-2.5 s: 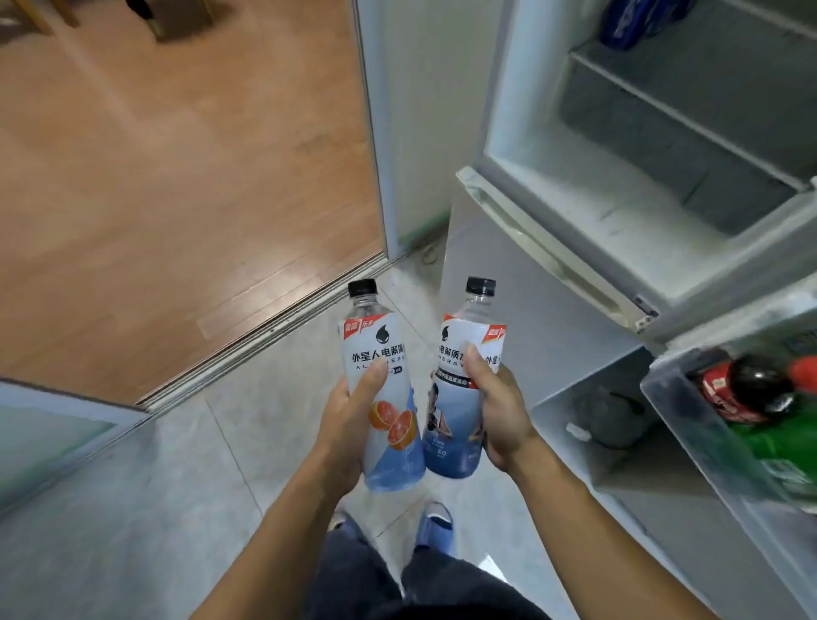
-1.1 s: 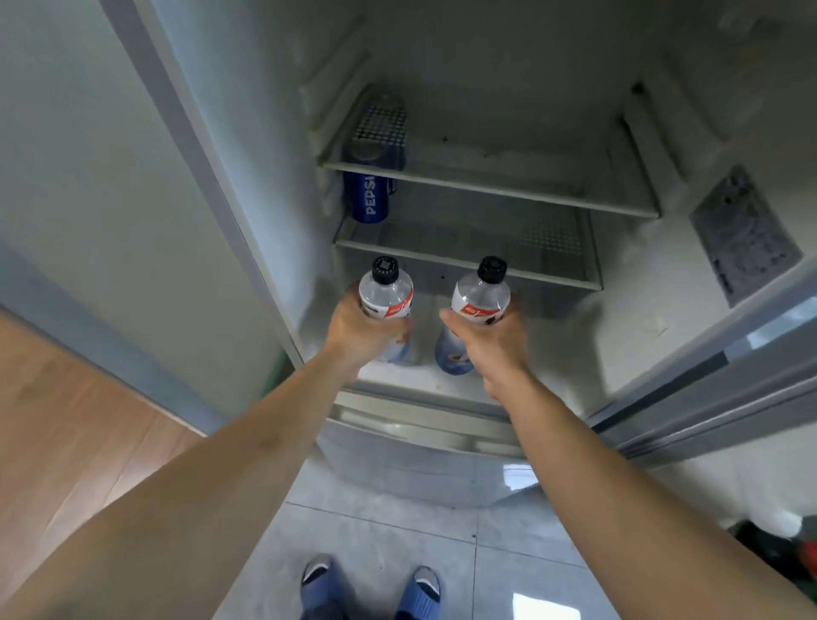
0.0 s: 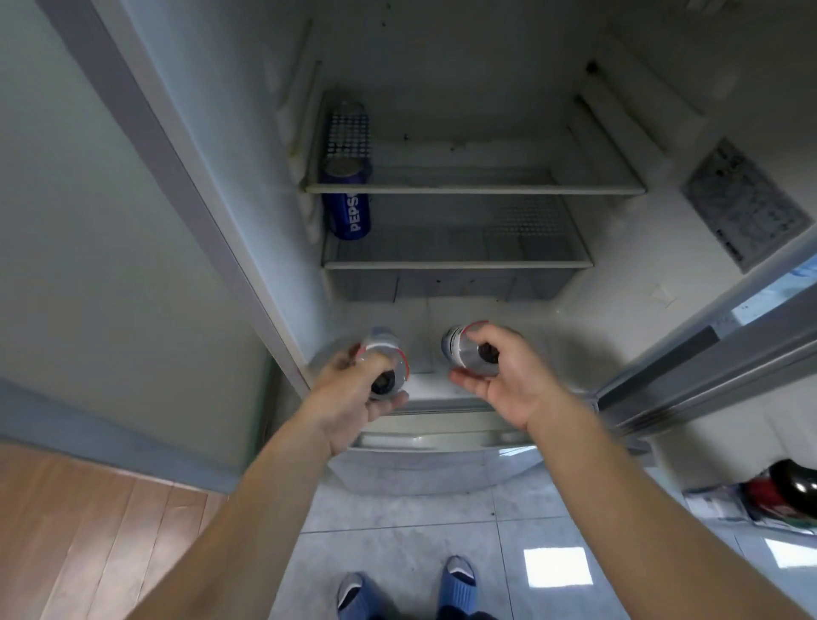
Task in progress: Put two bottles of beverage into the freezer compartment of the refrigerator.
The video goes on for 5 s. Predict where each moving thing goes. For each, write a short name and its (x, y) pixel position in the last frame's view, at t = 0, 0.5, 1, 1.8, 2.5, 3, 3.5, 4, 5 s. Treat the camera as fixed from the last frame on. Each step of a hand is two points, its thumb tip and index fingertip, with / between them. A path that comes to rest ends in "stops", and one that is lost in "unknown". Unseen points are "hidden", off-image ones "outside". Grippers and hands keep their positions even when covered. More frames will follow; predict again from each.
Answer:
black-capped drink bottle with grapefruit label: (382, 359) (390, 382) (414, 280) (391, 225) (389, 179) (389, 179) (395, 194) (395, 194) hidden
black-capped drink bottle with blue and white label: (470, 348) (450, 382) (476, 272) (438, 235) (431, 180) (430, 180) (435, 191) (435, 191) hidden
left hand: (396, 360)/(384, 352) (419, 410)/(410, 413) (438, 324)/(411, 313) (402, 283)/(397, 248) (394, 269)/(400, 198) (395, 268)/(395, 210) (411, 367)/(423, 363) (470, 547)/(470, 552) outside
right hand: (464, 338)/(465, 334) (453, 393)/(450, 415) (480, 284)/(479, 305) (418, 284)/(454, 247) (428, 224)/(437, 200) (434, 223)/(443, 213) (479, 360)/(472, 370) outside outside

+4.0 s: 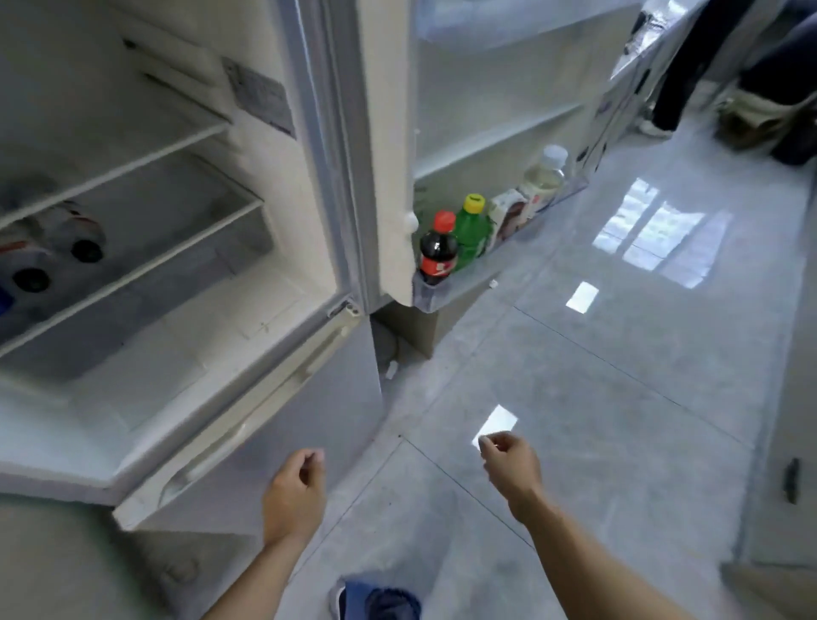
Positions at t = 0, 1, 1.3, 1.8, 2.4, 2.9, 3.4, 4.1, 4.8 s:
yellow lemon tea bottle: hidden hidden hidden hidden (445, 117) (445, 117) (445, 117) (443, 114) (482, 128)
clear Pepsi bottle with blue cap: hidden hidden hidden hidden (480, 83) (480, 83) (480, 83) (480, 80) (514, 81)
left hand: (316, 459)/(321, 462) (464, 461)/(458, 470) (515, 410)/(509, 418) (565, 366)/(563, 374) (560, 302)/(563, 312) (558, 238)/(561, 246) (561, 199)/(559, 203) (494, 66)/(462, 64) (531, 72)/(505, 63)
right hand: (481, 442)/(478, 450) outside outside (787, 463)/(788, 469) (735, 316)/(738, 323) (675, 254)/(685, 253) (577, 164)/(579, 167) (502, 61)/(492, 43) (534, 61)/(530, 34)

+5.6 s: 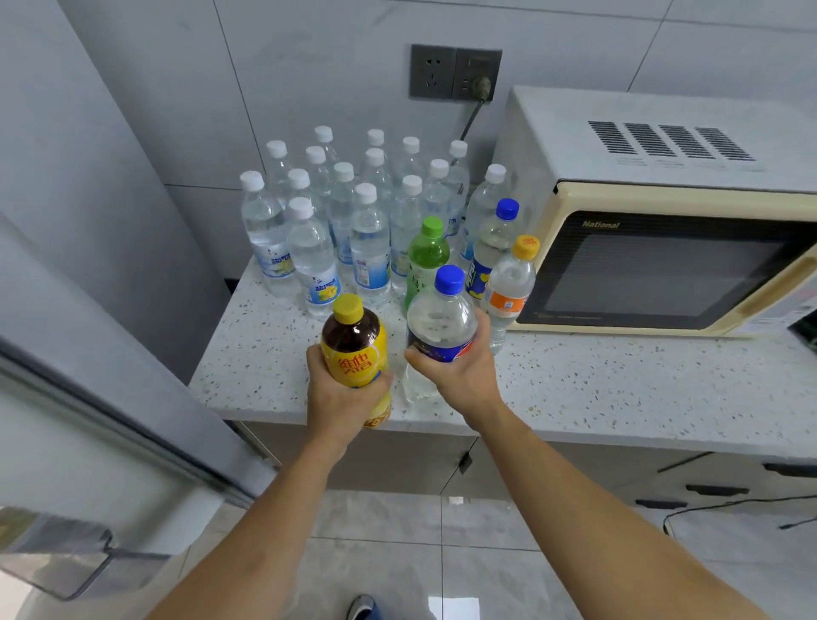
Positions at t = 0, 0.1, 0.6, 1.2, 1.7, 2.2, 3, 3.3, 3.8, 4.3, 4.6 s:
yellow lemon tea bottle: (357, 360) (350, 375) (348, 487) outside outside outside outside outside outside outside outside
clear Pepsi bottle with blue cap: (438, 337) (440, 351) (459, 435) outside outside outside outside outside outside outside outside
left hand: (392, 373)/(346, 342) (381, 380)/(337, 351) (374, 491)/(350, 457) outside outside outside outside outside outside outside outside
right hand: (407, 355)/(453, 307) (410, 365)/(451, 316) (452, 448)/(461, 401) outside outside outside outside outside outside outside outside

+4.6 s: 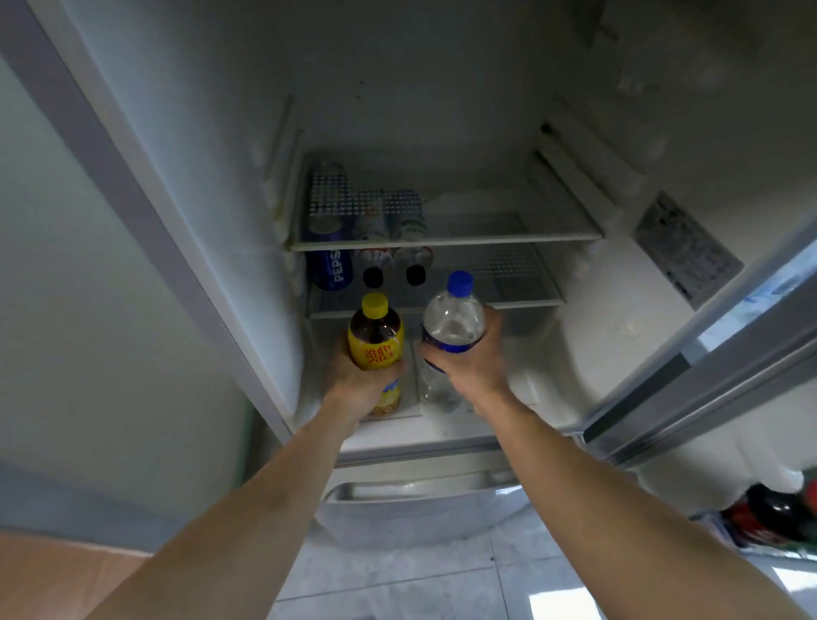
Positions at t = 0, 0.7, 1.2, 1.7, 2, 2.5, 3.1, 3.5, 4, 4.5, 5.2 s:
yellow lemon tea bottle: (377, 354) (381, 365) (383, 405) (387, 448) (395, 430) (462, 309) (466, 264) (456, 232) (454, 241) (454, 241) hidden
clear Pepsi bottle with blue cap: (449, 340) (460, 358) (475, 397) (461, 424) (487, 423) (548, 324) (528, 268) (507, 238) (510, 240) (515, 251) hidden
left hand: (412, 364)/(377, 339) (394, 308)/(385, 314) (383, 422)/(377, 388) (396, 467)/(387, 477) (397, 451)/(393, 460) (481, 329)/(458, 336) (483, 321)/(476, 280) (466, 294)/(482, 249) (460, 332)/(474, 296) (458, 427)/(446, 445) outside
right hand: (418, 347)/(468, 307) (453, 287)/(459, 307) (499, 430)/(497, 404) (461, 448)/(454, 469) (501, 451)/(481, 473) (539, 359)/(531, 369) (518, 316)/(561, 283) (500, 294)/(534, 244) (506, 303)/(528, 275) (519, 433)/(522, 457) outside

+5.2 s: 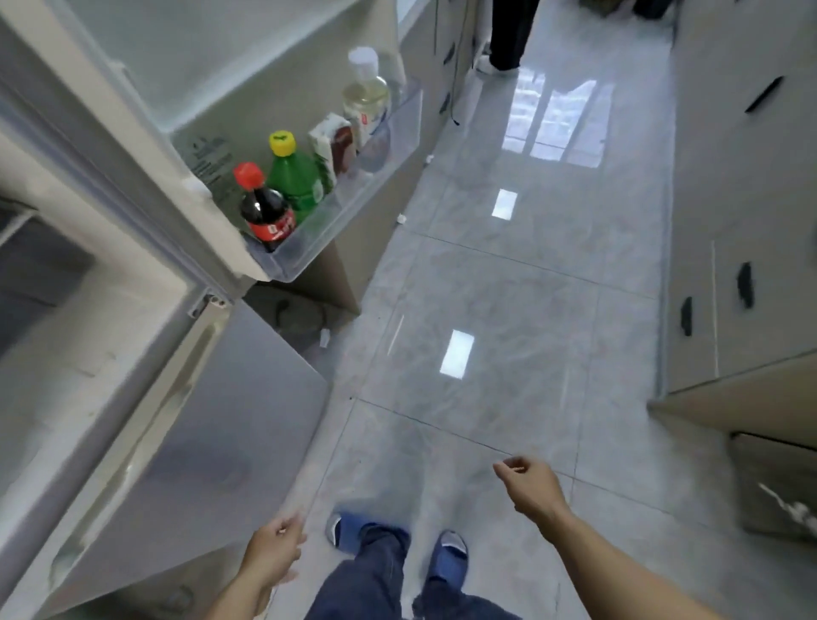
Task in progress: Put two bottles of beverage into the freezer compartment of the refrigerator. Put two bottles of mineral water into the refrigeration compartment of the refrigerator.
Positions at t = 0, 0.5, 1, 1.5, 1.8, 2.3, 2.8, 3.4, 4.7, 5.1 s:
left hand: (303, 518)/(306, 533) (352, 484)/(353, 497) (425, 331)/(423, 341) (445, 284)/(444, 297) (453, 266)/(457, 275) (458, 190)/(465, 194) (452, 148)/(463, 152) (447, 139)/(455, 139) outside outside
right hand: (493, 465)/(497, 475) (589, 540)/(589, 547) (598, 498)/(597, 507) (646, 298)/(643, 306) (628, 216)/(628, 226) (602, 151)/(605, 159) (549, 113)/(554, 118) (458, 81)/(461, 84) outside outside

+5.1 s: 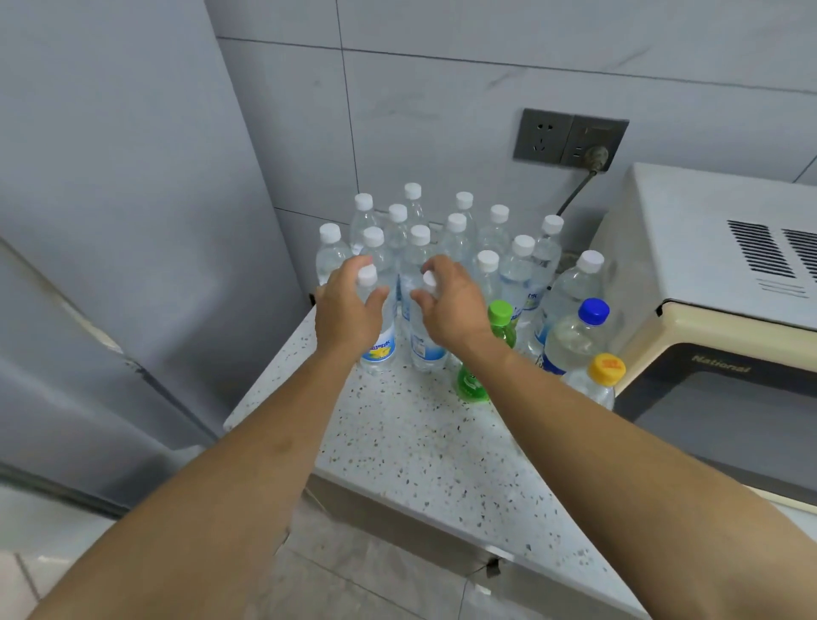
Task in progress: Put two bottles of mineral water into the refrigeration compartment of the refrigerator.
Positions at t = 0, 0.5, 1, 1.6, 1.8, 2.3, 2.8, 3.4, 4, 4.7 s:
white-capped water bottle with blue label: (374, 320) (371, 367) (373, 373) (364, 421) (361, 459) outside outside outside outside outside
white-capped water bottle with blue label: (428, 325) (443, 376) (445, 393) (470, 451) (469, 479) (419, 580) outside outside outside outside
left hand: (380, 285)/(369, 259) (372, 336)/(361, 298) (392, 403)/(365, 364) (368, 445)/(366, 427) (354, 478)/(365, 459) outside outside outside outside outside
right hand: (417, 291)/(425, 271) (430, 337)/(444, 320) (412, 421)/(451, 382) (451, 455)/(458, 441) (462, 480)/(449, 468) (411, 603)/(385, 589) outside outside outside outside

